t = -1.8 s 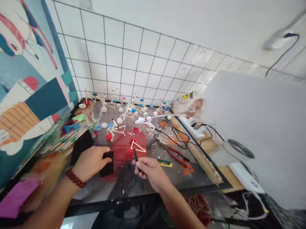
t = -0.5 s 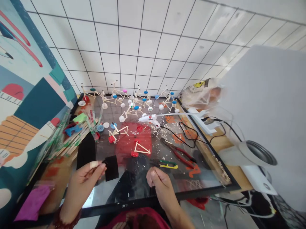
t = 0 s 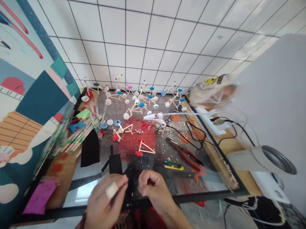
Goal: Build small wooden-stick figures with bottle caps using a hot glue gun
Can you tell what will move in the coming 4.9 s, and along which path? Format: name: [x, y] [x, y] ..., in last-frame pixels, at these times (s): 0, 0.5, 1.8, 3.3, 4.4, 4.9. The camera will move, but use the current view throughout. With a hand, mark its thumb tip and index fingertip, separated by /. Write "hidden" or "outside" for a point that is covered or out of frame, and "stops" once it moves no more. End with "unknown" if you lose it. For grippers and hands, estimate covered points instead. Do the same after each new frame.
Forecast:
stick axle frame with two red bottle caps: [144, 148] [144, 148] [143, 148] [80, 178] [133, 170] [137, 164]
left hand: [122, 188]/[127, 179] [135, 177]/[138, 165] [124, 171]/[128, 162] [74, 172]/[79, 159] [129, 161]/[131, 154] [119, 158]/[118, 149]
right hand: [138, 191]/[144, 188] [153, 169]/[135, 172] [148, 151]/[147, 153] [182, 140]/[182, 138] [144, 175]/[136, 159] [147, 150]/[145, 151]

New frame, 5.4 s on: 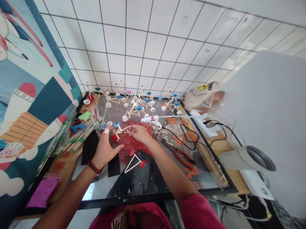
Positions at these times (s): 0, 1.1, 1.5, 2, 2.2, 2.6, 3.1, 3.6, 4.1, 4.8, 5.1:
stick axle frame with two red bottle caps: [134, 162] [134, 162] [134, 162] [134, 162] [134, 162] [136, 157] [145, 138] [144, 139] [144, 141] [144, 148] [144, 147]
stick bicycle frame with one red cap: [121, 132] [121, 133] [122, 117] [105, 116] [128, 131] [128, 134] stops
left hand: [122, 144]/[112, 125] [121, 143]/[115, 129] [120, 125]/[123, 119] [110, 125]/[104, 115] [128, 138]/[124, 126] [126, 140]/[123, 127] [125, 141]/[123, 129] [127, 142]/[121, 123] [139, 148]/[138, 142] [143, 144]/[142, 144] [143, 144]/[142, 144]
right hand: [132, 132]/[128, 130] [136, 141]/[136, 129] [130, 140]/[129, 124] [158, 142]/[158, 140] [139, 167]/[138, 165] [140, 159]/[139, 161] [144, 139]/[143, 140] [142, 140]/[141, 142] [143, 143]/[143, 143] [143, 145]/[140, 142] [145, 146]/[143, 145]

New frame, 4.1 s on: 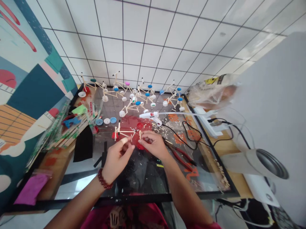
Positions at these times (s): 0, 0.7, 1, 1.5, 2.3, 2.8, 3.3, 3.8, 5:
stick axle frame with two red bottle caps: [140, 139] [140, 147] [140, 146] [141, 143] stops
left hand: [133, 148]/[133, 141] [139, 143]/[138, 143] [139, 143]/[138, 143] [133, 144]/[136, 139] [128, 138]/[132, 134] [129, 141]/[134, 137] stops

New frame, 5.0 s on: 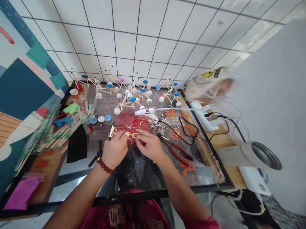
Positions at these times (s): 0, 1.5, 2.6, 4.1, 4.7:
left hand: [124, 138]/[129, 134] [115, 140]/[117, 121] [116, 145]/[116, 126] [112, 141]/[115, 126] [112, 141]/[117, 127]
right hand: [138, 140]/[133, 138] [132, 138]/[132, 134] [133, 143]/[131, 133] [131, 142]/[130, 137] [133, 141]/[133, 141]

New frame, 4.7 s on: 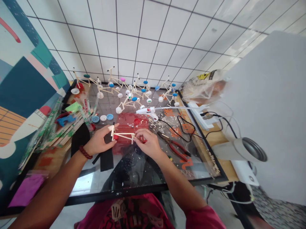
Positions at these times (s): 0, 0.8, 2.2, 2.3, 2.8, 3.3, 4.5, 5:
stick axle frame with two red bottle caps: [140, 139] [138, 138] [140, 138] [140, 138] [140, 136] [137, 138] [133, 146] [135, 150]
stick bicycle frame with one red cap: [121, 135] [122, 136] [122, 135] [122, 135] [122, 134] [120, 133] [114, 126] [114, 124]
left hand: [115, 139]/[120, 125] [115, 139]/[119, 125] [116, 140]/[119, 125] [116, 140]/[120, 126] [117, 140]/[119, 127] [114, 138]/[116, 125] [110, 131]/[107, 117] [111, 131]/[107, 116]
right hand: [135, 138]/[136, 138] [134, 139]/[134, 138] [136, 137]/[136, 139] [135, 137]/[136, 139] [135, 135]/[137, 137] [141, 131]/[141, 131] [139, 149]/[136, 147] [131, 135]/[131, 136]

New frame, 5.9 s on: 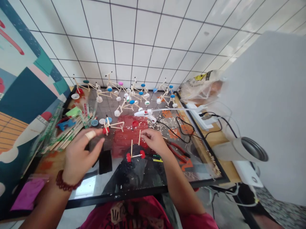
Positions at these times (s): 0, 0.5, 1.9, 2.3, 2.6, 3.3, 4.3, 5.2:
stick axle frame with two red bottle caps: [134, 153] [133, 148] [127, 148] [138, 140] [130, 147] [124, 154] [125, 147] [125, 150]
white hot glue gun: [145, 113] [145, 113] [145, 113] [145, 113] [145, 113] [145, 113] [148, 131] [145, 125]
left hand: [105, 140]/[105, 131] [125, 152]/[129, 147] [119, 143]/[121, 140] [120, 144]/[121, 138] [121, 146]/[124, 138] [123, 147]/[126, 144] [118, 143]/[121, 139] [119, 144]/[121, 140]
right hand: [142, 136]/[139, 137] [140, 142]/[135, 143] [140, 146]/[137, 142] [148, 137]/[148, 141] [139, 145]/[140, 147] [144, 118]/[146, 116] [147, 136]/[147, 130] [148, 133]/[150, 126]

